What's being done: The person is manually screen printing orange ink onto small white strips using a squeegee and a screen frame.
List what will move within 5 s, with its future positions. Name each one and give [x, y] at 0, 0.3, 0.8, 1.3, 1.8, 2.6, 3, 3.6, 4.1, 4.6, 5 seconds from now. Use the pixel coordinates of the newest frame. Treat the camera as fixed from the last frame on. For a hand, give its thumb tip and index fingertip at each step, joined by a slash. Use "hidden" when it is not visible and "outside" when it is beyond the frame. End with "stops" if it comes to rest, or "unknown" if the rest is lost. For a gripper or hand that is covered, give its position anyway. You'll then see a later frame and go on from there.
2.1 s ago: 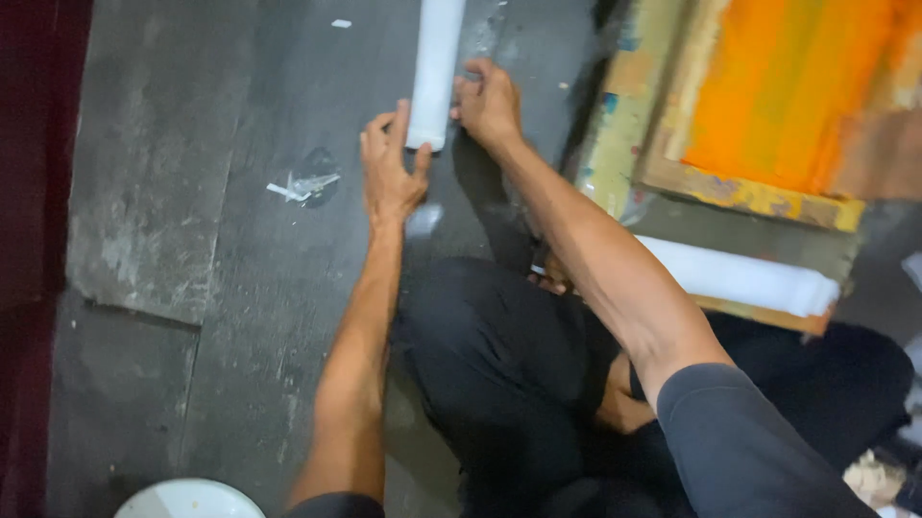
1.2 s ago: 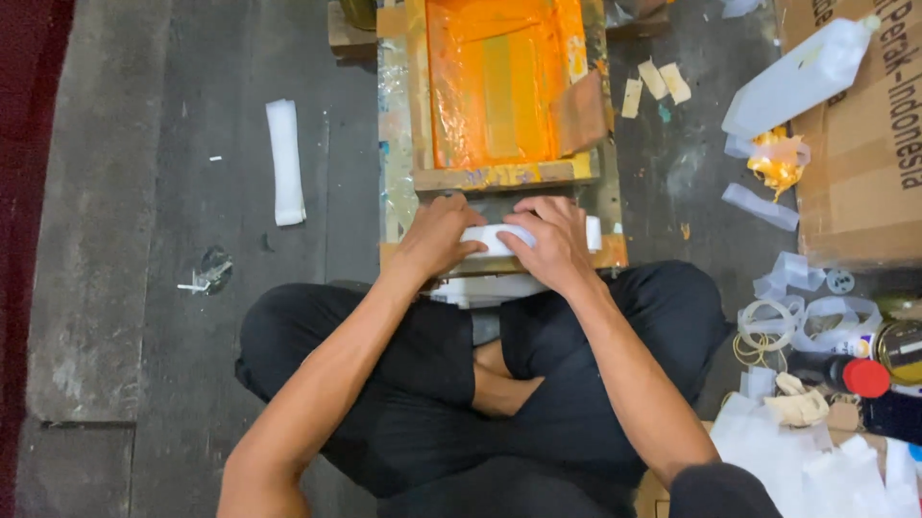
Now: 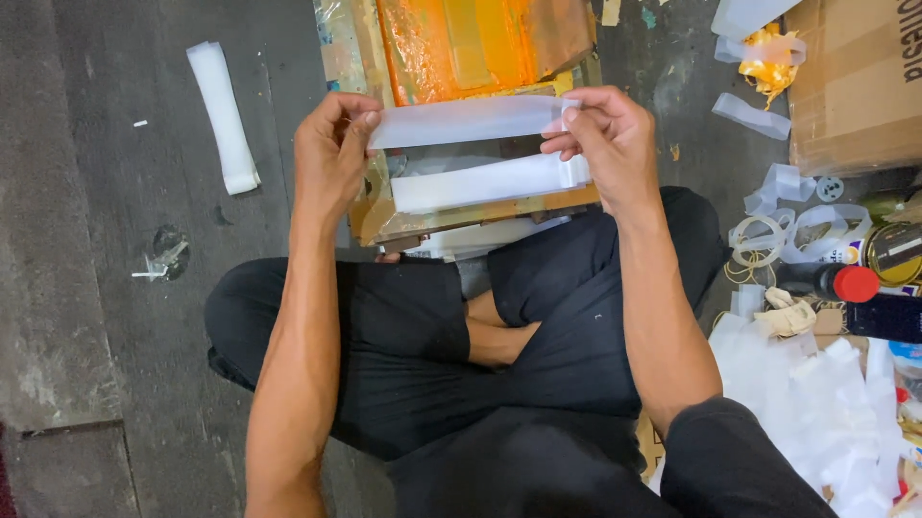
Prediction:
single translucent white strip: [468, 121] [467, 136] [531, 148] [489, 99] [460, 49] [446, 34] [447, 36] [446, 38] [450, 44] hidden hidden
wooden screen frame with orange ink: [468, 32] [468, 32] [468, 35] outside outside outside outside outside outside [454, 36] [464, 44]
left hand: [375, 118]/[378, 113] [381, 122]/[388, 107] [391, 139]/[366, 114] outside outside outside outside outside outside [361, 132]/[353, 110] [383, 166]/[367, 143]
right hand: [570, 117]/[565, 102] [555, 135]/[559, 107] [615, 151]/[598, 140] [555, 112]/[541, 100] [476, 112]/[474, 90] [473, 111]/[467, 86] [472, 109]/[466, 87] [471, 110]/[467, 91] [478, 129]/[472, 117] [510, 138]/[505, 128] [510, 138]/[499, 135]

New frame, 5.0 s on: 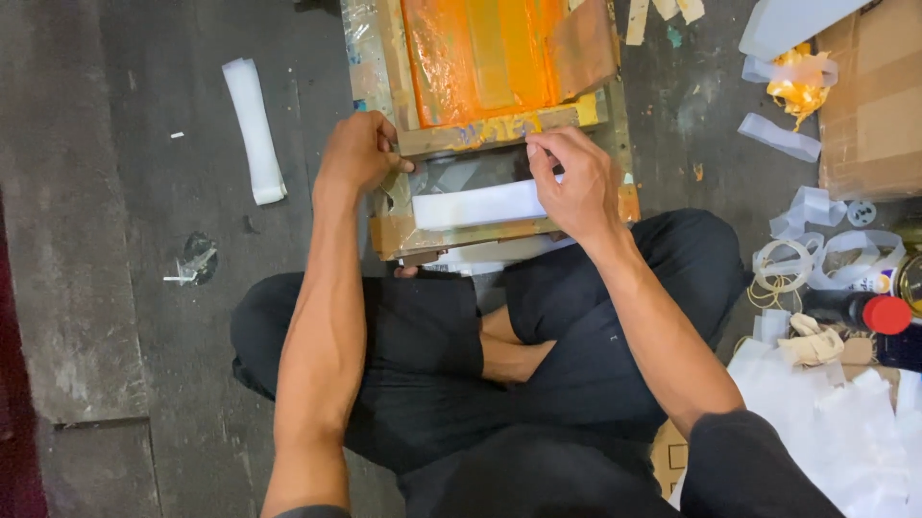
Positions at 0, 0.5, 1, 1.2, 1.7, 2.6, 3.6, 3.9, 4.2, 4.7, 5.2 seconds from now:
wooden screen frame with orange ink: [490, 55] [471, 21] stops
wooden squeegee: [583, 49] [568, 34] outside outside [487, 97] outside [475, 42] outside [460, 8] [478, 86] [485, 68]
left hand: [407, 173]/[392, 150] [419, 76]/[373, 53] [417, 89]/[382, 71] [414, 89]/[380, 70] [408, 71]/[372, 49] [411, 79]/[377, 62] [435, 59]/[442, 48] [420, 14]/outside [428, 19]/[430, 7] [437, 100]/[445, 79] [443, 85]/[442, 69]
right hand: [533, 146]/[522, 143] [557, 80]/[581, 79] outside [487, 25]/outside [516, 118]/[495, 94] [496, 11]/outside [499, 57]/[493, 46] outside [487, 19]/outside [502, 95]/[506, 77] [512, 81]/[515, 67]

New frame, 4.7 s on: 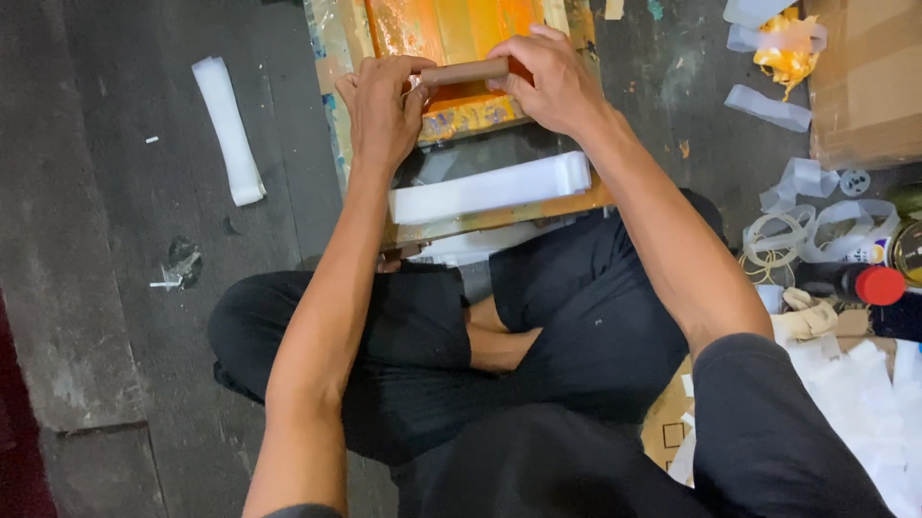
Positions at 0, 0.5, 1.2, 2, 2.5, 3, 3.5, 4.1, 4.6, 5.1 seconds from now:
wooden squeegee: [465, 73] [473, 56] [457, 23] [474, 61] outside [462, 33] [470, 62] outside [453, 19] [465, 57]
left hand: [425, 90]/[432, 68] [431, 73]/[429, 56] [418, 37]/[425, 23] [441, 84]/[434, 72] [414, 9]/outside [427, 46]/[428, 26] [440, 87]/[432, 79] [408, 2]/outside [416, 40]/[414, 24] [431, 80]/[427, 67]
right hand: [493, 82]/[497, 62] [503, 66]/[505, 51] [485, 25]/[484, 13] [506, 73]/[503, 42] outside [481, 40]/[488, 22] [488, 72]/[516, 64] outside [480, 29]/[486, 5] [491, 69]/[509, 50]

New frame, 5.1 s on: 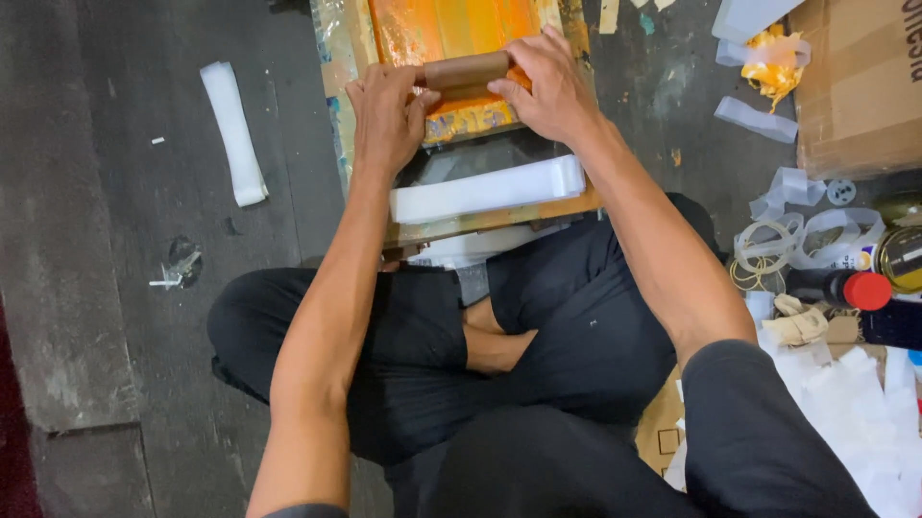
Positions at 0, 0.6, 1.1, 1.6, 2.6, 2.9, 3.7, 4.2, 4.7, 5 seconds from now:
wooden squeegee: [465, 72] outside [456, 27] [464, 74] outside [453, 27] [463, 32] outside [462, 40] [474, 92]
left hand: [432, 94]/[428, 81] [415, 16]/outside [413, 46]/[419, 30] [426, 94]/[427, 79] outside [417, 45]/[416, 31] [418, 56]/[421, 36] outside [423, 66]/[424, 47] [431, 111]/[431, 101]
right hand: [490, 84]/[508, 66] [483, 1]/outside [486, 35]/[488, 15] [492, 84]/[497, 64] outside [485, 35]/[488, 14] [490, 41]/[494, 20] outside [499, 52]/[506, 33] [518, 111]/[522, 89]

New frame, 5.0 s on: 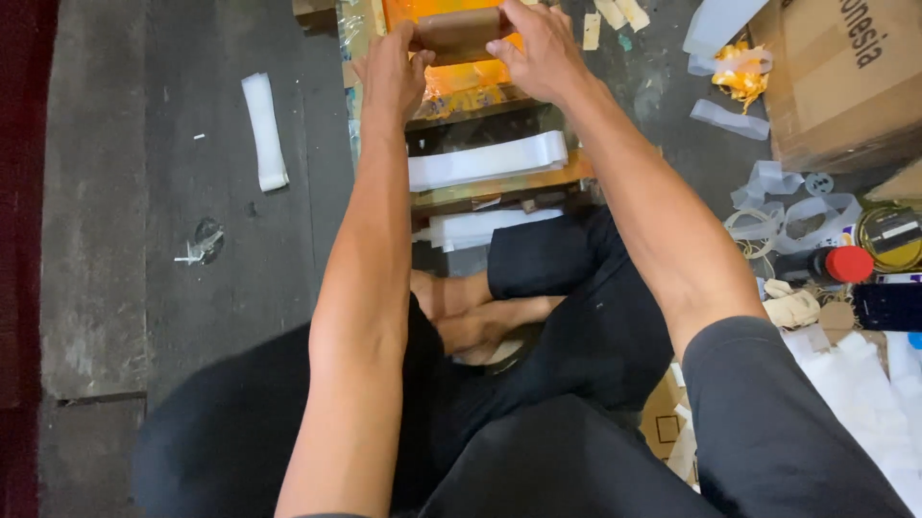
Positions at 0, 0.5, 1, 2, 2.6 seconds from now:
wooden squeegee: [460, 32] [462, 60] [463, 56] outside [447, 19]
left hand: [424, 55]/[423, 45] [421, 61]/[418, 49] [419, 56]/[423, 56] outside [419, 34]/[419, 15]
right hand: [497, 46]/[499, 22] [505, 57]/[517, 39] unknown

